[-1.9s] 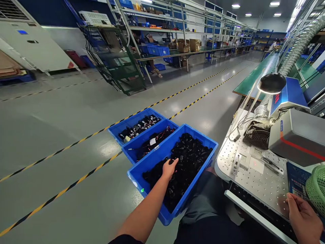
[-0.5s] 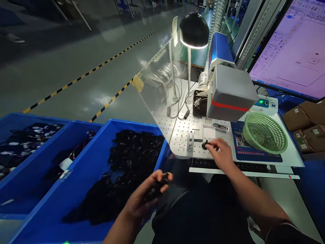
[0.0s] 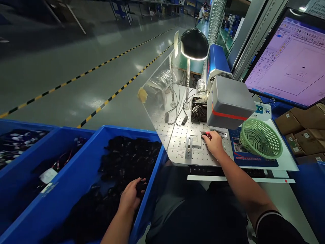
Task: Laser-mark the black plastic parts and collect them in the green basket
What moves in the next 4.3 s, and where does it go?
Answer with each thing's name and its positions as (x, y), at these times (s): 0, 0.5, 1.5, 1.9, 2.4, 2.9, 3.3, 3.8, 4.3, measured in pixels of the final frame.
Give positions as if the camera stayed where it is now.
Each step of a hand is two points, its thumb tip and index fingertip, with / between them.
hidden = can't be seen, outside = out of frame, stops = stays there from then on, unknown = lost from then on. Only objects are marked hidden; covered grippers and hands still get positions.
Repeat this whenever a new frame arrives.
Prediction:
handful of black plastic parts: (139, 189) (145, 184) (145, 184) (144, 183) (143, 183) (134, 183) (135, 184) (133, 182) (127, 199)
left hand: (142, 179)/(141, 180) (148, 176)/(147, 178) (148, 179)/(147, 176) (147, 178)/(144, 175) (145, 175)/(145, 175) (132, 174)/(138, 171) (135, 177)/(139, 173) (133, 177)/(138, 171) (123, 193)/(131, 183)
right hand: (204, 136)/(205, 135) (205, 139)/(206, 136) (209, 145)/(210, 140) (219, 181)/(215, 177) (222, 170)/(219, 168) (219, 148)/(218, 149) (219, 148)/(217, 149) (218, 145)/(217, 145) (206, 138)/(204, 136)

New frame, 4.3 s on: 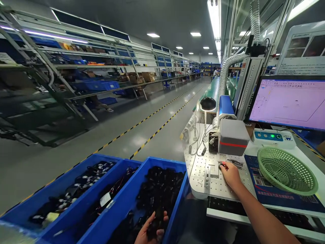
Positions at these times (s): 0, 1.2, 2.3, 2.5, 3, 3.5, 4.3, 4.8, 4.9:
handful of black plastic parts: (157, 224) (206, 224) (167, 214) stops
small black plastic part: (221, 166) (283, 171) stops
left hand: (155, 217)/(161, 209) (207, 210)/(215, 215) (169, 207)/(171, 205) stops
right hand: (222, 166)/(221, 164) (216, 222)/(209, 213) (223, 168)/(223, 165) (222, 167)/(222, 165) (222, 167)/(223, 165) (222, 167)/(223, 166) (238, 214)/(234, 209) (240, 185)/(238, 184) (239, 178)/(238, 178)

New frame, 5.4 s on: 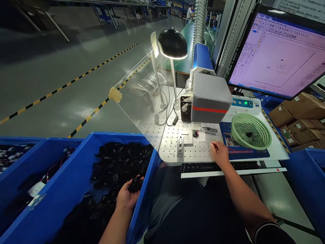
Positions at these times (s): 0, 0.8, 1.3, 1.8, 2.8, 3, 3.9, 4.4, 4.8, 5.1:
handful of black plastic parts: (135, 185) (127, 189) (142, 196) (175, 195) (136, 193) hidden hidden hidden hidden hidden
small black plastic part: (195, 134) (196, 133) (234, 127) (251, 133) stops
small black plastic part: hidden hidden hidden (184, 185) (195, 132) stops
left hand: (135, 181)/(138, 176) (126, 184)/(128, 180) (139, 189)/(147, 183) (174, 188)/(182, 184) (139, 181)/(139, 184) (144, 180)/(142, 184) stops
right hand: (212, 144)/(211, 145) (198, 136)/(197, 132) (233, 127)/(235, 126) (186, 185)/(180, 180) (195, 134)/(195, 133) (196, 135)/(197, 131) (196, 136)/(196, 134) (196, 136)/(196, 134) (199, 141)/(199, 138) (207, 154)/(206, 152)

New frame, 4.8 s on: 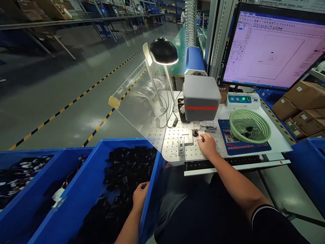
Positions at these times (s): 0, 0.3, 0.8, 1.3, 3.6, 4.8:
handful of black plastic parts: hidden hidden hidden hidden (142, 194) (136, 191)
left hand: (152, 181)/(149, 185) (152, 181)/(150, 185) (152, 182)/(149, 185) (152, 184)/(150, 185) (145, 194)/(143, 191) (133, 186)/(145, 181)
right hand: (198, 139)/(198, 137) (207, 151)/(206, 149) (213, 160)/(211, 158) (209, 174)/(208, 169) (217, 141)/(216, 142) (227, 134)/(230, 132)

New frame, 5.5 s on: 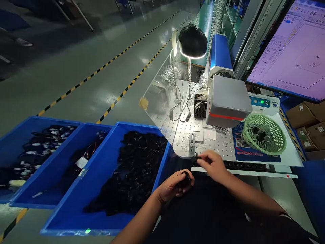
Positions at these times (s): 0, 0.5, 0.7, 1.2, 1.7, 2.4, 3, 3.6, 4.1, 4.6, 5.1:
handful of black plastic parts: (184, 181) (159, 176) (159, 176) (160, 175) (160, 175) (159, 175) (160, 174) (158, 176) (170, 180) (182, 179) (188, 176)
small black plastic part: (196, 159) (207, 131) (206, 130) (207, 131) (207, 131) (207, 131) (207, 131) (207, 131) (207, 131) (230, 131) (262, 140)
left hand: (185, 174)/(192, 178) (157, 169)/(164, 169) (158, 169)/(164, 169) (157, 169)/(164, 169) (158, 169)/(164, 169) (159, 171)/(164, 168) (160, 170)/(165, 167) (158, 170)/(164, 170) (173, 177)/(174, 174) (185, 177)/(187, 174) (192, 171)/(194, 175)
right hand: (199, 159)/(199, 158) (207, 132)/(206, 132) (208, 133)/(208, 130) (207, 134)/(208, 133) (207, 133)/(207, 132) (213, 170)/(210, 165) (221, 151)/(220, 147) (221, 143)/(219, 141) (212, 137)/(213, 134) (231, 133)/(232, 132) (203, 173)/(198, 167)

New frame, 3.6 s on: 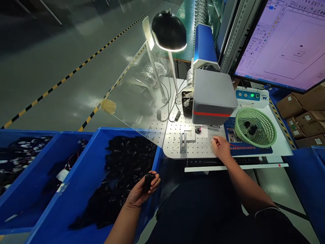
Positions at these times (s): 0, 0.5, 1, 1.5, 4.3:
handful of black plastic parts: (148, 182) (162, 185) (174, 182) (180, 178) hidden
small black plastic part: (198, 130) (198, 130) (221, 127) (253, 134) (253, 134)
left hand: (149, 176)/(155, 174) (165, 181)/(166, 177) (177, 180)/(180, 177) (184, 173)/(187, 177) unknown
right hand: (213, 140)/(212, 139) (204, 135)/(204, 132) (223, 130)/(223, 128) (194, 175)/(189, 169) (202, 137)/(202, 133)

